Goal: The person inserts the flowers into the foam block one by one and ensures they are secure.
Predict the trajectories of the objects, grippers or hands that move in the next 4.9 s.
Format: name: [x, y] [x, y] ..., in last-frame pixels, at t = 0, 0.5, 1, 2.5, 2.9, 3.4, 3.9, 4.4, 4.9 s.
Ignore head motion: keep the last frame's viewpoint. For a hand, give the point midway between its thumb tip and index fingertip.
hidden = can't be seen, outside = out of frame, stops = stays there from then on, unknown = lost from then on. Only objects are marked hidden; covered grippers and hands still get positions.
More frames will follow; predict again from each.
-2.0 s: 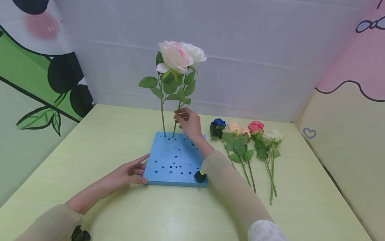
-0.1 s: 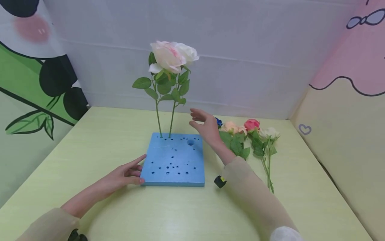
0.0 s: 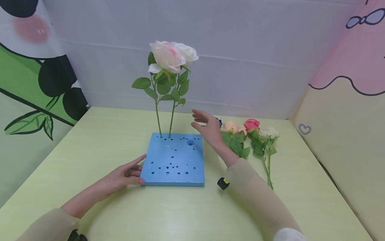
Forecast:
cream rose: [269, 153] [269, 153] [269, 153] [269, 153] [269, 153] [268, 151] [271, 150] [269, 134] [250, 117]
right hand: [187, 117] [198, 124] [216, 135] [263, 156] [262, 162] [261, 162] [265, 159] [261, 145] [243, 134]

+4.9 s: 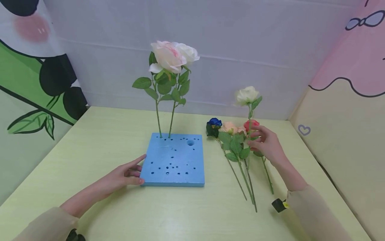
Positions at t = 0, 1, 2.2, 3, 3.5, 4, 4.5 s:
cream rose: [250, 118] [216, 92] [197, 94] [194, 95] stops
right hand: [243, 134] [206, 113] [186, 113] [183, 116] stops

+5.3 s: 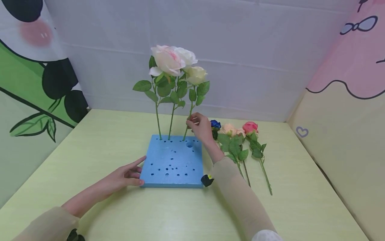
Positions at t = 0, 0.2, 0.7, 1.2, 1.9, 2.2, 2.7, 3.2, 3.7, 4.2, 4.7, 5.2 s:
right hand: [182, 120] [182, 120] [183, 119] [185, 120] [195, 123] [200, 127] [208, 137] [229, 146] [251, 148] [257, 151] [255, 160] [256, 159]

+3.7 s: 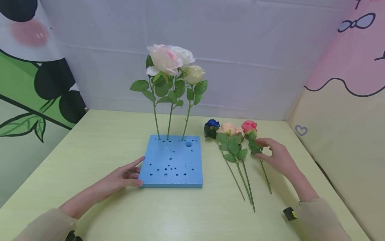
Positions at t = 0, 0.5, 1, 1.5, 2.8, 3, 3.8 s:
coral red rose: [256, 149] [256, 149] [256, 149] [257, 150] [250, 114] [246, 107] [227, 100]
right hand: [250, 147] [256, 150] [254, 159] [255, 158] [243, 128] [238, 124] [218, 115]

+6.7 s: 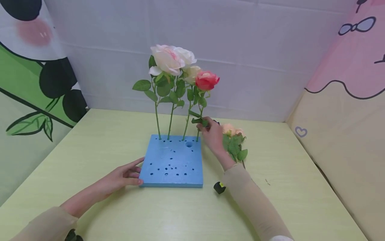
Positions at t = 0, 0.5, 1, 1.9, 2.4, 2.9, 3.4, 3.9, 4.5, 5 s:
right hand: [193, 121] [193, 122] [193, 122] [193, 124] [192, 124] [193, 124] [196, 122] [208, 120] [231, 121] [242, 129]

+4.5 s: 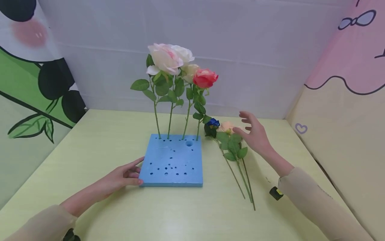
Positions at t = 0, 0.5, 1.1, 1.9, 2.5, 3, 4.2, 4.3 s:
small peach rosebud with dark stem: [242, 159] [242, 159] [242, 159] [242, 159] [242, 159] [247, 158] [256, 143] [257, 140]
right hand: [231, 120] [242, 128] [245, 140] [239, 153] [238, 159] [240, 158] [250, 144] [250, 141]

